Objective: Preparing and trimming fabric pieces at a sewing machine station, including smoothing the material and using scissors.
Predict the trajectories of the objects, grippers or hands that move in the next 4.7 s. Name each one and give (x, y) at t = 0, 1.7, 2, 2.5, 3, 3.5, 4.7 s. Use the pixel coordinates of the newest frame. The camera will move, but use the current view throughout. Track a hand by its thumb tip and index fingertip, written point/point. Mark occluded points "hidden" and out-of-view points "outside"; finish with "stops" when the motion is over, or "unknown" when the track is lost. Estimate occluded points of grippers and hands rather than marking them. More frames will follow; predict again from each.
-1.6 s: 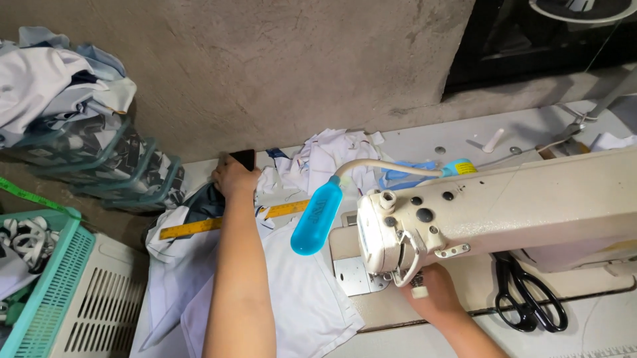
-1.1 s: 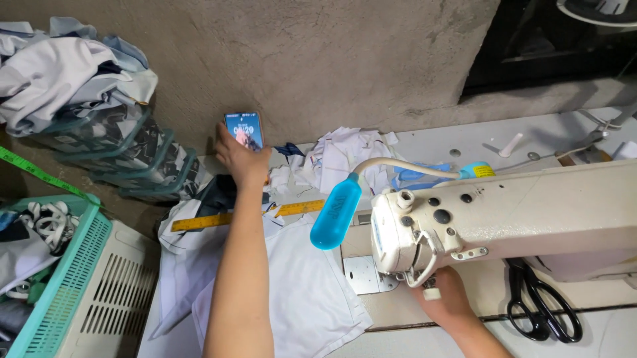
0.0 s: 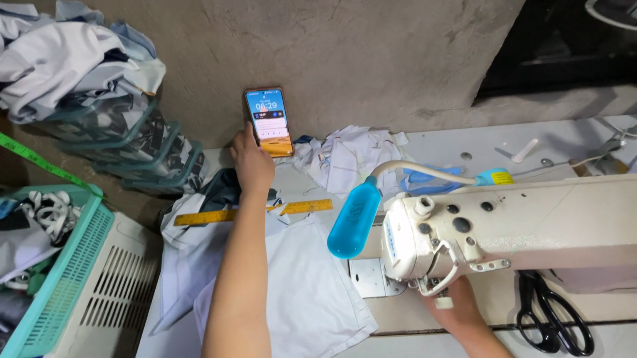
left hand: (259, 150)/(246, 124) (276, 165)/(264, 146) (276, 166)/(266, 147) (275, 166)/(266, 147) (275, 166)/(266, 147) (275, 165)/(268, 146) (290, 154)/(270, 127)
right hand: (417, 277)/(422, 263) (417, 276)/(429, 248) (415, 275)/(429, 244) (416, 277)/(425, 249) (412, 274)/(426, 245) (419, 274)/(421, 252) (462, 265)/(439, 256)

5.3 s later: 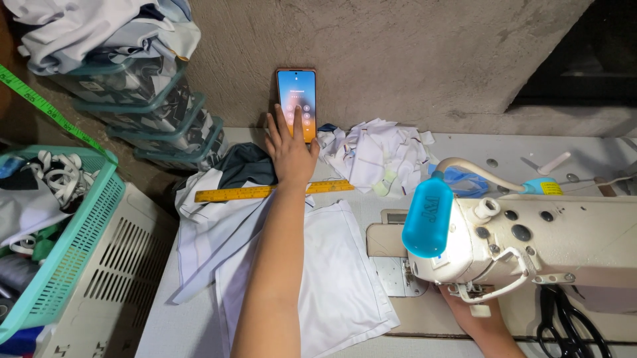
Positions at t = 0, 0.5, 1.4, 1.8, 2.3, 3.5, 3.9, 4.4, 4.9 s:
left hand: (314, 140)/(298, 108) (314, 140)/(299, 108) (310, 140)/(282, 109) (309, 141)/(281, 110) (291, 143)/(271, 118) (304, 139)/(275, 117) (309, 133)/(282, 106) (312, 130)/(285, 101) (312, 130)/(284, 101)
right hand: (476, 279)/(451, 267) (441, 281)/(438, 261) (474, 273)/(457, 257) (470, 274)/(457, 255) (465, 273)/(458, 255) (453, 277)/(457, 261) (449, 275)/(455, 262) (445, 276)/(451, 265) (441, 273)/(446, 265)

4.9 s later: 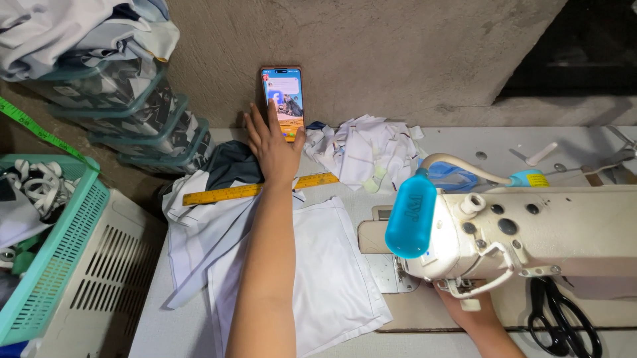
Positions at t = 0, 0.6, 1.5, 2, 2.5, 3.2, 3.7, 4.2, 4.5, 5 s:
white fabric square: (300, 280) (300, 280) (308, 336) (308, 335) (306, 331) (301, 325) stops
left hand: (299, 130)/(269, 102) (318, 194)/(294, 160) outside/(382, 343) (303, 354)/(280, 305) outside/(330, 310) (367, 313)/(380, 299) (363, 270)/(376, 247) (389, 291)/(389, 252) (383, 269)/(374, 228) (382, 282)/(378, 244)
right hand: (434, 271)/(439, 262) (433, 277)/(433, 270) (447, 285)/(443, 281) (400, 354)/(390, 310) (447, 352)/(446, 312) outside outside stops

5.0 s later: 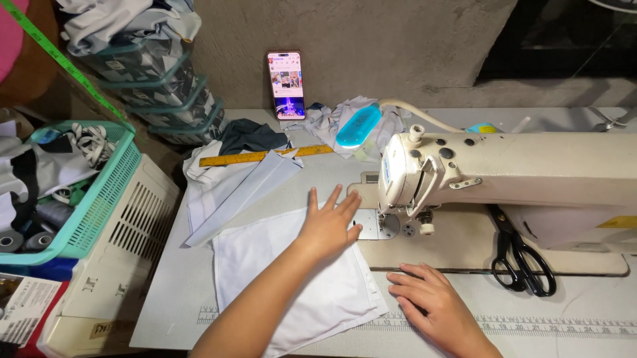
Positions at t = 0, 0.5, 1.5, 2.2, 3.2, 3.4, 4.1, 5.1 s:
left hand: (359, 224)/(358, 196) (363, 222)/(367, 197) (303, 117)/(284, 106) (302, 113)/(280, 98) (301, 116)/(274, 101) (300, 117)/(273, 101) (280, 129)/(271, 105) (285, 129)/(280, 103)
right hand: (400, 299)/(389, 293) (400, 299)/(389, 291) (405, 285)/(397, 281) (407, 286)/(398, 281) (414, 276)/(402, 272) stops

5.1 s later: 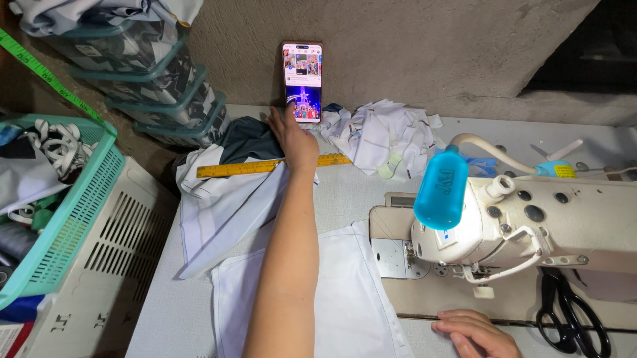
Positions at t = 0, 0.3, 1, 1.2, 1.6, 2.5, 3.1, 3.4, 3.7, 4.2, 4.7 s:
left hand: (297, 134)/(292, 104) (298, 134)/(293, 109) (298, 133)/(283, 105) (298, 132)/(281, 105) (297, 133)/(277, 105) (298, 127)/(278, 99) (297, 111)/(284, 63) (290, 110)/(290, 54) (292, 109)/(288, 55) (299, 131)/(289, 90) (301, 133)/(286, 96)

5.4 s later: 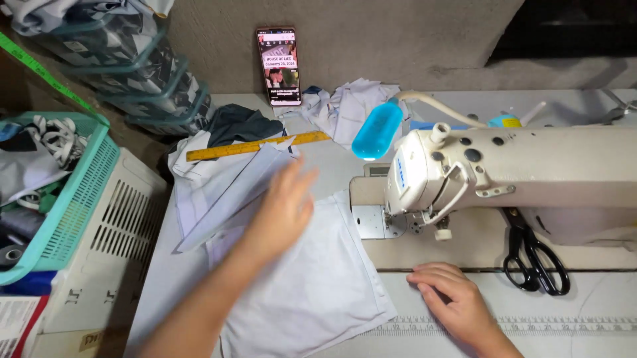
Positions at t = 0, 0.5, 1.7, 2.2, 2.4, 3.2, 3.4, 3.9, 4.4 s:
white fabric square: (297, 275) (322, 303) (356, 305) stops
black tailor's scissors: (526, 246) (526, 246) (526, 246) (524, 242) (526, 255) (362, 314) (349, 298) (334, 279) (332, 271)
left hand: (308, 200)/(316, 172) (350, 351)/(357, 304) (287, 222)/(287, 222) (283, 213)/(289, 205) (274, 210)/(281, 197) (289, 218)/(290, 217) stops
right hand: (421, 285)/(409, 278) (384, 307)/(376, 286) (441, 253)/(451, 248) (515, 267)/(532, 254) (533, 283)/(539, 269) (409, 333)/(375, 355) (385, 307)/(359, 334) (360, 282)/(342, 309) (360, 275)/(341, 300)

